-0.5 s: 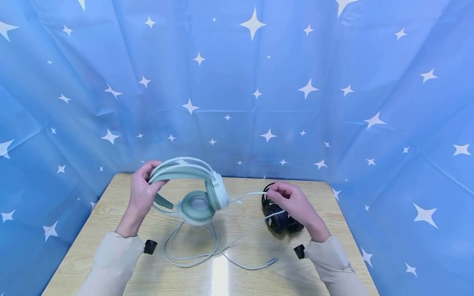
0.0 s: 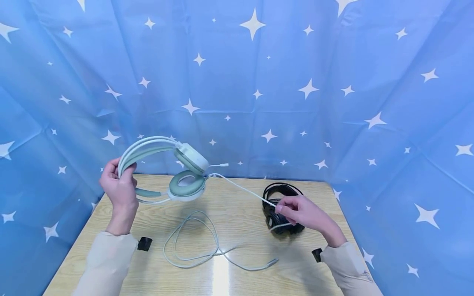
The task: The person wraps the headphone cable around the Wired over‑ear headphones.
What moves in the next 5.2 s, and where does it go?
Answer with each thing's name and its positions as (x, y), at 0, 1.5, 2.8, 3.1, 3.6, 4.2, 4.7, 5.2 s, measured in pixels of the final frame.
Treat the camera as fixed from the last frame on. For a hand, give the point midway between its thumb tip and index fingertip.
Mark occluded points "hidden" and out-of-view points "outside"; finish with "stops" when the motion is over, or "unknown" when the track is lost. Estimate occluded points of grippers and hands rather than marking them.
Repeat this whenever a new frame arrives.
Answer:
mint green wired over-ear headphones: (169, 169) (208, 214) (186, 176) (186, 172) (200, 192) (205, 207) (206, 218) (209, 224)
left hand: (137, 162) (196, 193) (158, 165) (158, 163) (185, 174) (193, 187) (192, 191) (183, 189)
right hand: (284, 212) (248, 185) (267, 188) (250, 213) (240, 216) (242, 209) (242, 206) (243, 203)

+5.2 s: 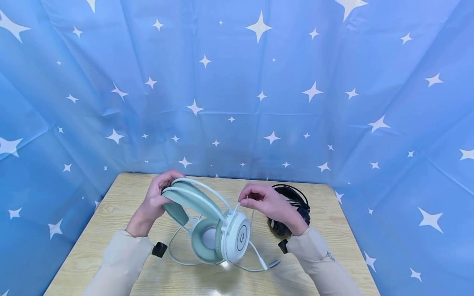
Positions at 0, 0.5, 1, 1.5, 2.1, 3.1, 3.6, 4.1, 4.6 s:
mint green wired over-ear headphones: (213, 224) (216, 217) (221, 200) (228, 188) (225, 181) (220, 188) (217, 193) (216, 199) (215, 206)
left hand: (188, 188) (181, 183) (182, 182) (191, 179) (196, 175) (205, 183) (203, 186) (203, 186) (203, 190)

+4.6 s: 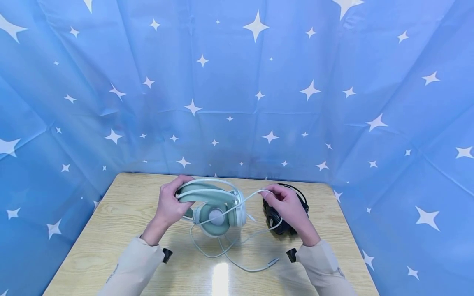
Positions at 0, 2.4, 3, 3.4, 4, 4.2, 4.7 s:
mint green wired over-ear headphones: (213, 206) (233, 201) (234, 191) (232, 182) (228, 180) stops
left hand: (201, 189) (197, 183) (198, 180) (197, 177) (196, 176) (197, 177) (202, 178)
right hand: (268, 194) (248, 210) (234, 213) (231, 215) (229, 223) (229, 226) (228, 229)

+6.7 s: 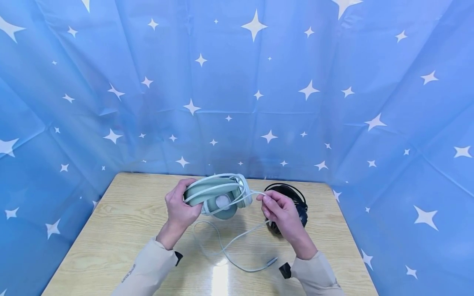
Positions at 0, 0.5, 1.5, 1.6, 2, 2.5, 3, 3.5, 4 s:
mint green wired over-ear headphones: (218, 194) (218, 200) (214, 213) (214, 213) (210, 209) (206, 216) (204, 226) (210, 225) (213, 217)
left hand: (203, 188) (203, 190) (196, 193) (195, 193) (189, 190) (189, 195) (192, 201) (189, 199) (180, 190)
right hand: (267, 200) (268, 196) (266, 193) (266, 193) (266, 196) (262, 195) (257, 197) (244, 209) (246, 213)

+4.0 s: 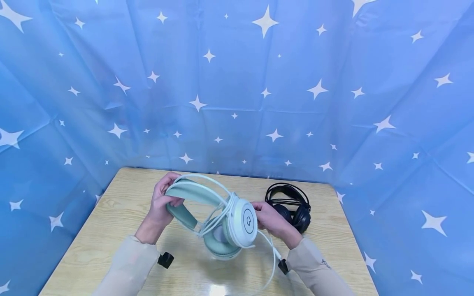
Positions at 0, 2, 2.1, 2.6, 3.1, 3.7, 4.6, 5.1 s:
mint green wired over-ear headphones: (218, 215) (232, 182) (231, 181) (225, 177) (224, 178) (222, 181) (219, 186) (219, 192)
left hand: (186, 188) (195, 175) (195, 175) (192, 174) (193, 173) (199, 176) (201, 182) (203, 185)
right hand: (250, 213) (229, 205) (230, 207) (230, 217) (229, 223) (230, 224) (240, 216) (247, 211)

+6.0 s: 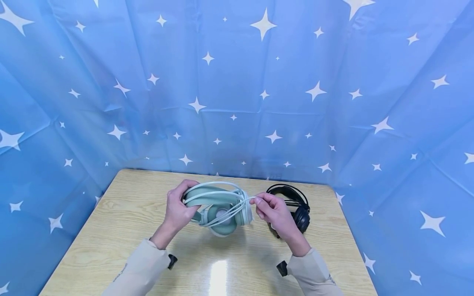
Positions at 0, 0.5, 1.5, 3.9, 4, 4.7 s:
mint green wired over-ear headphones: (219, 207) (218, 211) (221, 226) (231, 189) (228, 185) (222, 181)
left hand: (206, 194) (205, 195) (200, 197) (196, 183) (193, 182) (189, 184)
right hand: (258, 202) (259, 203) (247, 202) (230, 225) stops

